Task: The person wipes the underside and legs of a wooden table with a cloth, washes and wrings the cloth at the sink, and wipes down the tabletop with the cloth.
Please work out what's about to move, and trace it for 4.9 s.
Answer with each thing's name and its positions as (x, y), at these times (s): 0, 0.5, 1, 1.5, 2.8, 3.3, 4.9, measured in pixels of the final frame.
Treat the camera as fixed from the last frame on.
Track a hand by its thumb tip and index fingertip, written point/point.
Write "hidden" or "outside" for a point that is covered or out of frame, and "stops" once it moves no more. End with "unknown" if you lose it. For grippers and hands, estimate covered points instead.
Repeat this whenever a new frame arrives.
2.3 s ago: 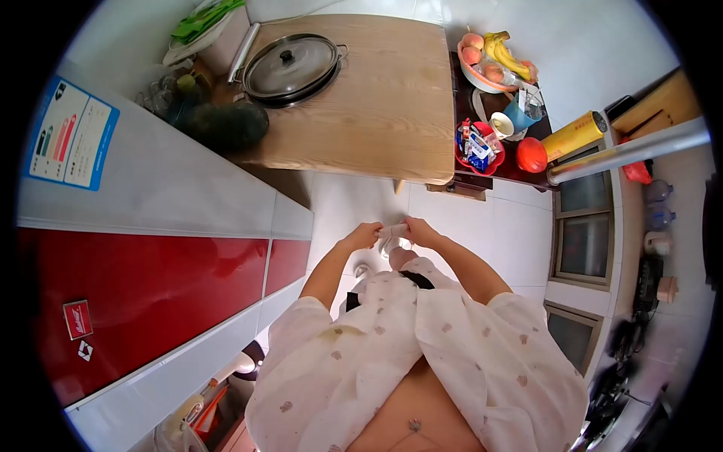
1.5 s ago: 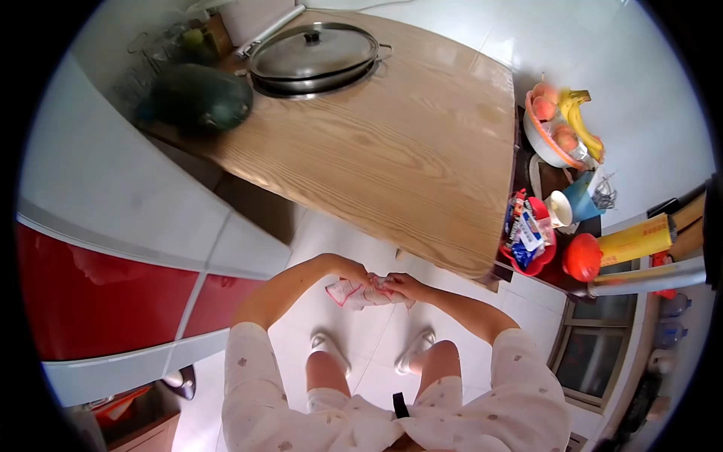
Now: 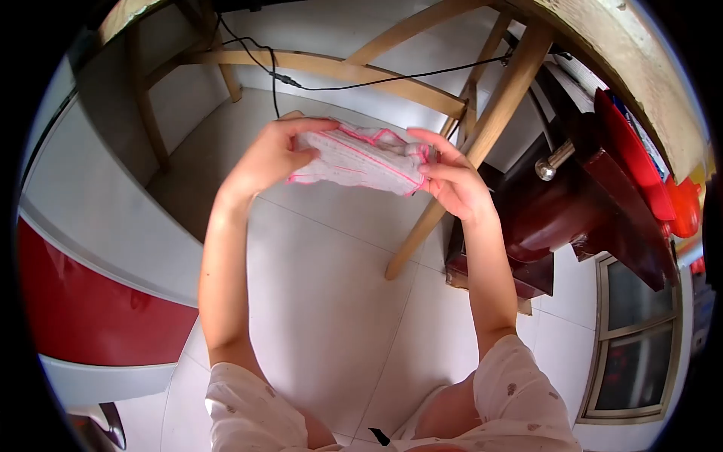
white cloth with pink trim: (359, 159) (342, 185) (339, 201) (519, 169) (495, 143) (495, 147) (535, 77)
left hand: (303, 156)/(329, 131) (336, 162)/(333, 156) (322, 183)/(318, 173) outside outside outside outside
right hand: (423, 164)/(409, 132) (379, 181)/(372, 178) (351, 187)/(350, 188) (562, 162)/(552, 150) (478, 133)/(506, 121) (477, 135)/(503, 122) (500, 56)/(512, 58)

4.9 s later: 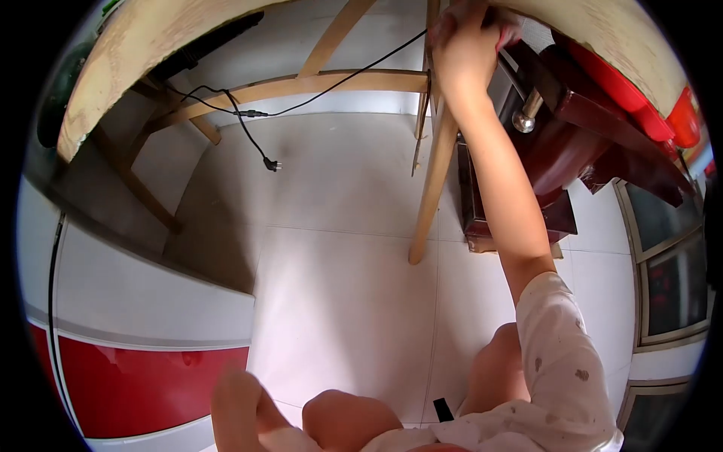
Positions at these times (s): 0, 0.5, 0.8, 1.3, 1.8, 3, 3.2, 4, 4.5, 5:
white cloth with pink trim: (480, 27) (457, 128) (461, 83) (445, 124) (445, 133) outside (454, 34) (470, 15) (436, 163) (459, 89)
left hand: outside (386, 349)/(391, 348) (456, 374)/(467, 367) (513, 406)/(520, 386) (502, 439)/(492, 434) (439, 194)/(421, 169) (437, 196)/(419, 170) (425, 224)/(421, 199) stops
right hand: (435, 20)/(449, 17) (430, 130)/(468, 110) (437, 88)/(475, 61) (429, 122)/(449, 93) (428, 130)/(452, 99) (436, 25)/outside (426, 68)/(426, 48) (458, 54)/(460, 46) (419, 192)/(418, 166) (434, 96)/(479, 74)

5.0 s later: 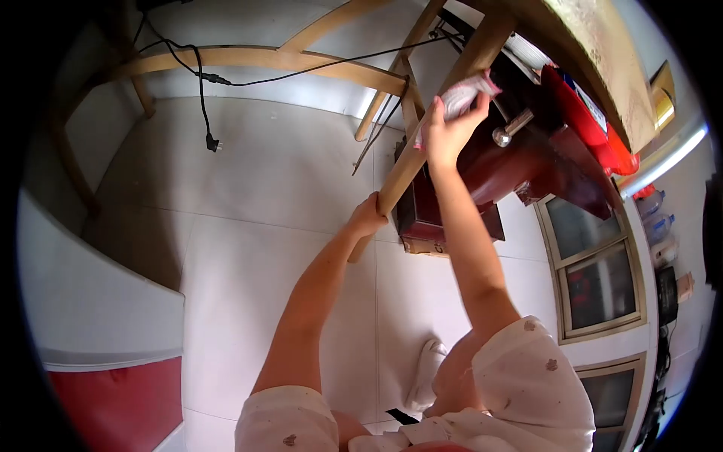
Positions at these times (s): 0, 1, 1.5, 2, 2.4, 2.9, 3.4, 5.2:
white cloth with pink trim: (460, 99) (433, 135) (440, 118) (385, 199) (409, 178) (363, 232) (401, 180) (335, 264)
left hand: (383, 220)/(377, 195) (382, 223)/(375, 193) (372, 231)/(365, 207) (349, 244)/(343, 234) (327, 252)/(326, 247) (315, 268)/(315, 268) (305, 271)/(307, 263) (315, 270)/(314, 251)
right hand: (436, 100)/(479, 93) (414, 132)/(445, 115) (412, 155)/(418, 121) (372, 203)/(382, 185) (389, 178)/(393, 172) (366, 238)/(369, 232) (396, 168)/(396, 161) (335, 252)/(328, 257)

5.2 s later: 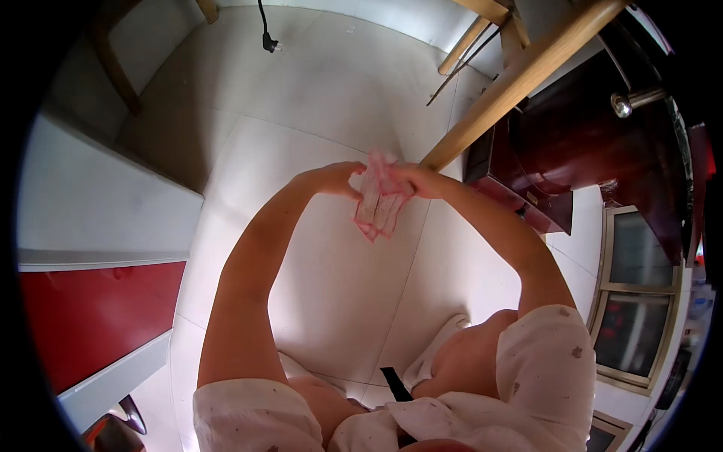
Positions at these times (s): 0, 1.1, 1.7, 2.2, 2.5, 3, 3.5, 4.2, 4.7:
white cloth with pink trim: (381, 197) (566, 116) (554, 62) (470, 130) (495, 101) (438, 143) (457, 125) (407, 177) (424, 195)
left hand: (355, 197)/(361, 176) (438, 81)/(438, 86) (394, 98)/(397, 104) (385, 97)/(388, 103) (379, 110)/(380, 116) (393, 104)/(391, 111) (379, 150)/(375, 155) (347, 132)/(347, 138) (363, 130)/(365, 136)
right hand: (385, 182)/(375, 187) (589, 145)/(583, 124) (536, 55)/(604, 60) (452, 128)/(490, 108) (482, 100)/(534, 81) (437, 136)/(458, 120) (462, 117)/(480, 96) (411, 161)/(409, 158) (430, 179)/(425, 168)

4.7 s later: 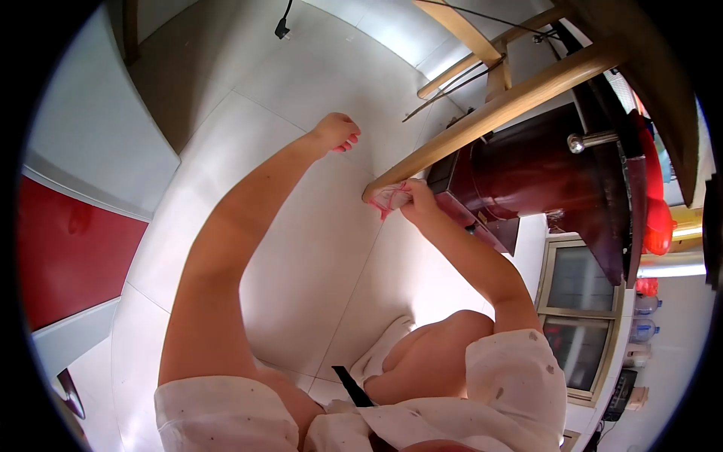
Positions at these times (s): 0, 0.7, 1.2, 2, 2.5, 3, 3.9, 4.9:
white cloth with pink trim: (391, 198) (488, 98) (495, 73) (494, 76) (497, 140) (489, 88) (502, 73) (422, 133)
left hand: (357, 127)/(356, 133) (418, 142)/(416, 147) (409, 142)/(408, 147) (422, 164)/(422, 170) (438, 165)/(427, 158) (439, 158)/(429, 157) (426, 165)/(416, 166) (420, 96)/(423, 94)
right hand: (399, 184)/(396, 174) (459, 120)/(477, 101) (480, 86)/(487, 72) (477, 84)/(491, 67) (461, 140)/(483, 127) (522, 86)/(511, 69) (519, 79)/(503, 72) (433, 107)/(417, 105)

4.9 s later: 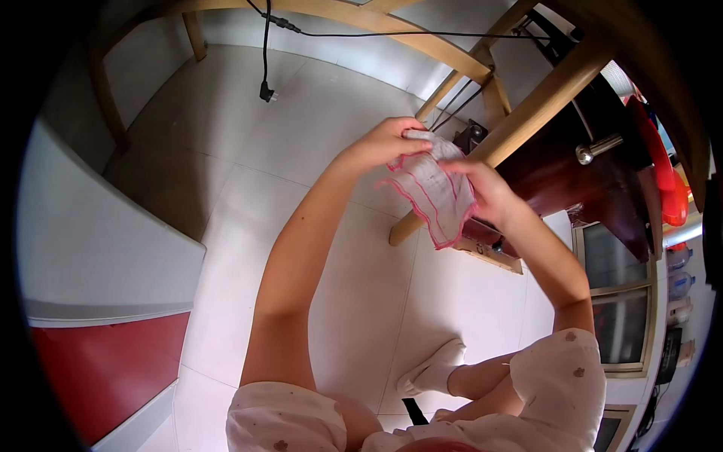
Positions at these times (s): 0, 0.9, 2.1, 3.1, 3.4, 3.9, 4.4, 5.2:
white cloth with pink trim: (435, 188) (454, 64) (461, 67) (398, 27) (411, 36) (415, 43) (453, 63) (368, 89)
left hand: (425, 148)/(426, 143) (272, 148)/(279, 149) (329, 163)/(332, 168) (281, 162)/(288, 164) (268, 167)/(276, 169) (262, 170)/(269, 171) (268, 168)/(276, 170) (299, 110)/(319, 117)
right hand: (441, 164)/(424, 161) (449, 69)/(458, 41) (453, 74)/(446, 65) (409, 33)/(407, 18) (412, 48)/(422, 23) (409, 38)/(428, 32) (447, 74)/(457, 51) (397, 81)/(362, 80)

